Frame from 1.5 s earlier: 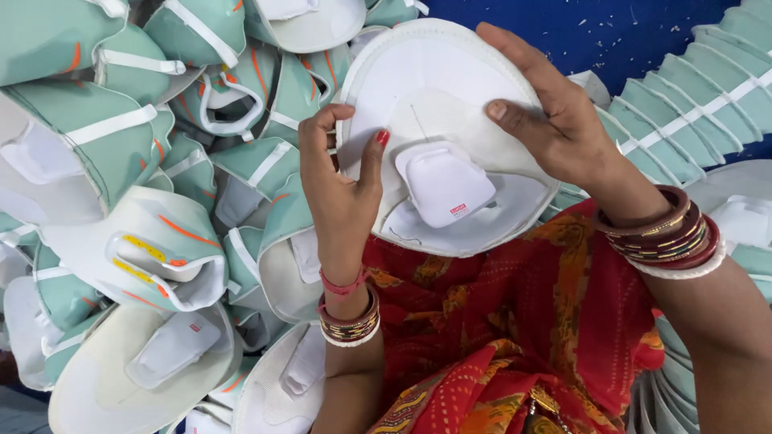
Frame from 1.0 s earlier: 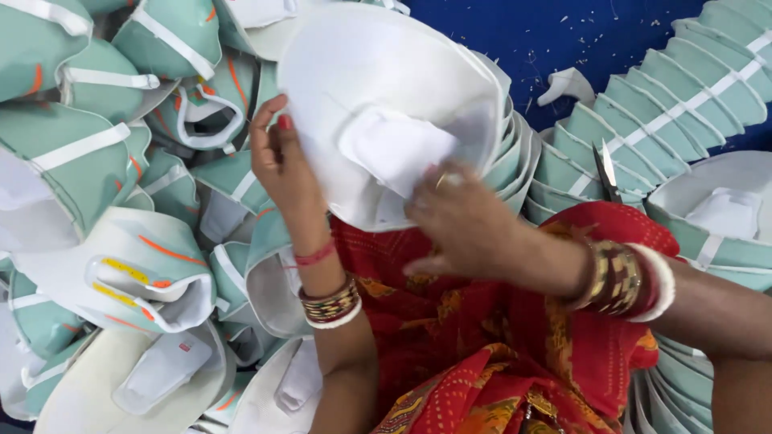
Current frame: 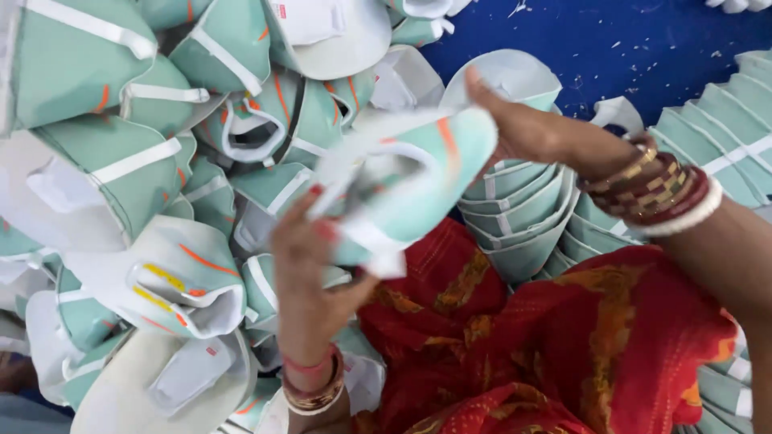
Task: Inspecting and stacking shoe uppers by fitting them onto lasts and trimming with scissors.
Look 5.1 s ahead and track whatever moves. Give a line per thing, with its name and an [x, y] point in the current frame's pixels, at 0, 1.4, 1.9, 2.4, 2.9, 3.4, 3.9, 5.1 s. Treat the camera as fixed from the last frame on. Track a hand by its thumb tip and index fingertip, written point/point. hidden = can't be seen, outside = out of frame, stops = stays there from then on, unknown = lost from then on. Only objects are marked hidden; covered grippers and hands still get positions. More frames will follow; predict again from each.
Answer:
mint and white shoe upper: [398, 187] [372, 179] [433, 212] [430, 221] [354, 190] [371, 185] [412, 198] hidden
mint and white shoe upper: [265, 205] [265, 205] [265, 205] [265, 205] [265, 205] [265, 205] [265, 205] [258, 221]
left hand: [382, 259]/[297, 210] [375, 205]/[385, 194] [367, 218]/[374, 197] [370, 222]/[370, 195] [294, 212]/[284, 188] [302, 208]/[280, 180] [338, 218]/[303, 179] [312, 228]/[265, 197]
right hand: [469, 85]/[443, 136] [403, 275]/[386, 253] [462, 181]/[438, 124] [569, 47]/[554, 69] [473, 192]/[459, 189] [451, 154]/[439, 75] [461, 164]/[429, 120] unknown

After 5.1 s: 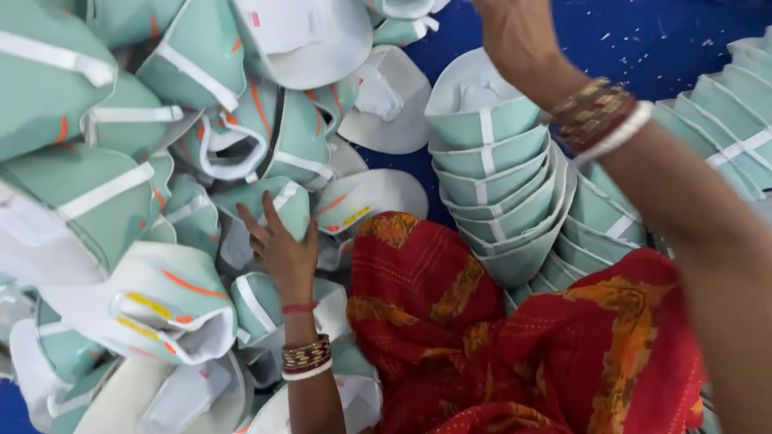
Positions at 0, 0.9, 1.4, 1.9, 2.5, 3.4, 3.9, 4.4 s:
mint and white shoe upper: [259, 217] [395, 159] [326, 169] [321, 168] [385, 178] [504, 129] [614, 106] [535, 84]
left hand: [314, 225]/[266, 193] [310, 238]/[340, 197] [277, 228]/[283, 188] [252, 228]/[283, 188] [306, 194]/[331, 164] [397, 136]/[433, 116] [505, 159]/[514, 116] [469, 141]/[473, 112]

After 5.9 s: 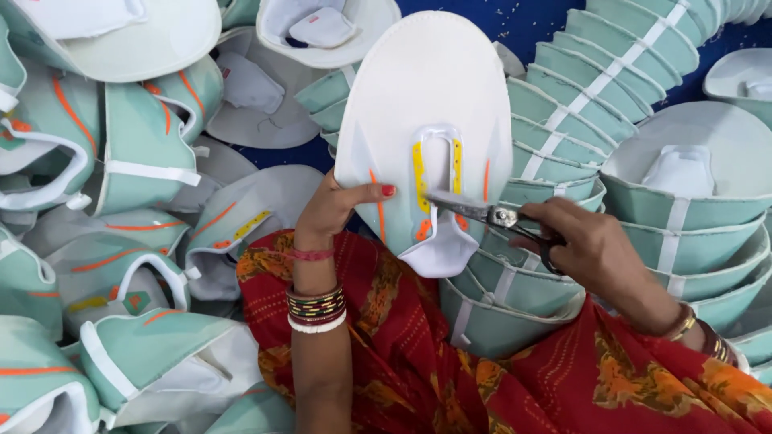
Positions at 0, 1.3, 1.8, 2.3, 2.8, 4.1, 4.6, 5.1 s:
mint and white shoe upper: [425, 142] [506, 141] [479, 197] [476, 208] [478, 191] [472, 198] [423, 178] outside
black-handled scissors: [501, 217] [608, 203] stops
left hand: [386, 194]/[390, 166] [558, 246]/[547, 238] [411, 185]/[388, 116] [435, 238]/[430, 163] [411, 188]/[409, 140] [428, 174]/[406, 144] [385, 158]/[364, 139] [305, 166]/[287, 146]
right hand: [517, 250]/[527, 211] [561, 198]/[538, 165] [614, 167]/[563, 163] [591, 185]/[574, 162] [559, 201]/[571, 146] [552, 191]/[574, 152] [452, 259]/[463, 217] [728, 144]/[722, 121]

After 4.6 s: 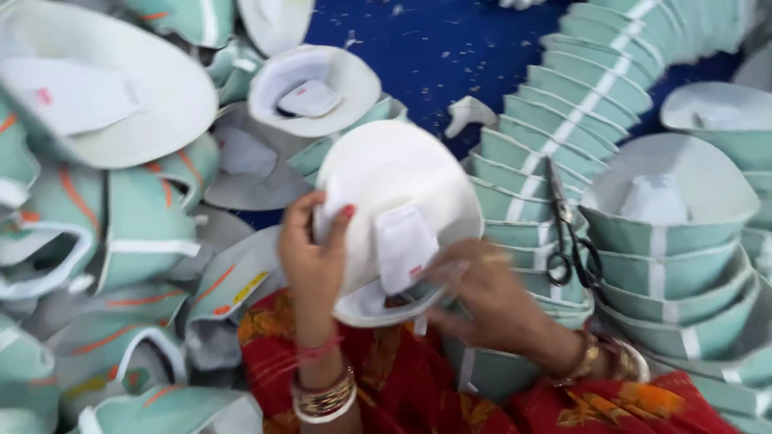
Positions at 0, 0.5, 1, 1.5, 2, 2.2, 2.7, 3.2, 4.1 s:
mint and white shoe upper: [314, 92] [314, 92] [314, 92] [230, 22] [484, 180] [452, 175] [454, 232] [446, 237] [404, 179]
mint and white shoe upper: [396, 223] [765, 94] [688, 187] [663, 170] stops
left hand: [353, 213]/[332, 198] [281, 225]/[262, 208] [293, 172]/[280, 131] [200, 88]/[190, 72] [287, 168]/[298, 160] [385, 222]/[372, 162] [383, 211]/[388, 184] [381, 209]/[387, 187] [320, 181]/[305, 144]
right hand: [427, 302]/[430, 262] [655, 170]/[646, 150] [641, 228]/[655, 234] [670, 186]/[670, 173] [576, 204]/[565, 170] [478, 273]/[489, 234] [517, 229]/[510, 170] [514, 218]/[507, 176] [433, 290]/[424, 270]

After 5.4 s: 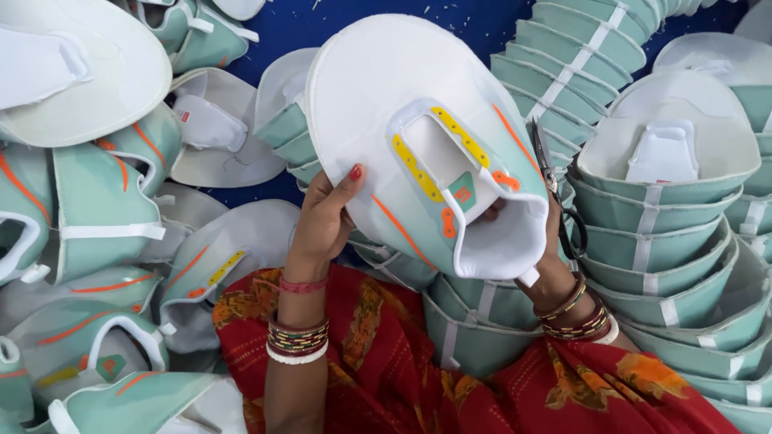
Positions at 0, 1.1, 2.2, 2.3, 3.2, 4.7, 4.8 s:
mint and white shoe upper: [428, 151] [459, 150] [372, 139] [368, 137] [347, 144] [423, 165] [433, 159]
black-handled scissors: [551, 187] hidden [569, 186] [572, 192] [429, 203] [444, 284] [444, 284]
left hand: [353, 169]/[371, 156] [360, 176]/[373, 166] [293, 162]/[317, 156] [308, 165]/[314, 134] [310, 171]/[308, 147] [391, 232]/[331, 136] [400, 234]/[341, 143]
right hand: [526, 172]/[504, 175] [543, 177]/[523, 130] [572, 236]/[583, 204] [574, 238]/[589, 204] [488, 247]/[463, 201] [417, 208]/[412, 176] [418, 206]/[415, 176]

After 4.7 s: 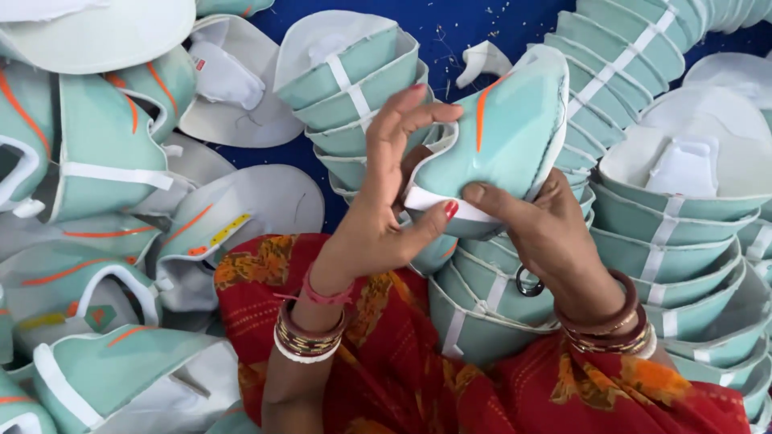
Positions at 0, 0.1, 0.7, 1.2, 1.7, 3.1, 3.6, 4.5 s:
mint and white shoe upper: [495, 142] [498, 140] [483, 146] [472, 140] [520, 91] [423, 124] [423, 104] [482, 148]
left hand: [451, 208]/[411, 95] [457, 212]/[423, 103] [456, 172]/[424, 141] [421, 146]/[401, 115] [424, 187]/[456, 184] [337, 111]/[359, 93] [285, 109]/[339, 91] [361, 120]/[384, 108]
right hand: [474, 188]/[470, 155] [474, 186]/[472, 155] [505, 178]/[472, 171] [494, 191]/[473, 164] [606, 158]/[581, 141] [437, 262]/[430, 242] [473, 244]/[451, 223] [566, 196]/[560, 188]

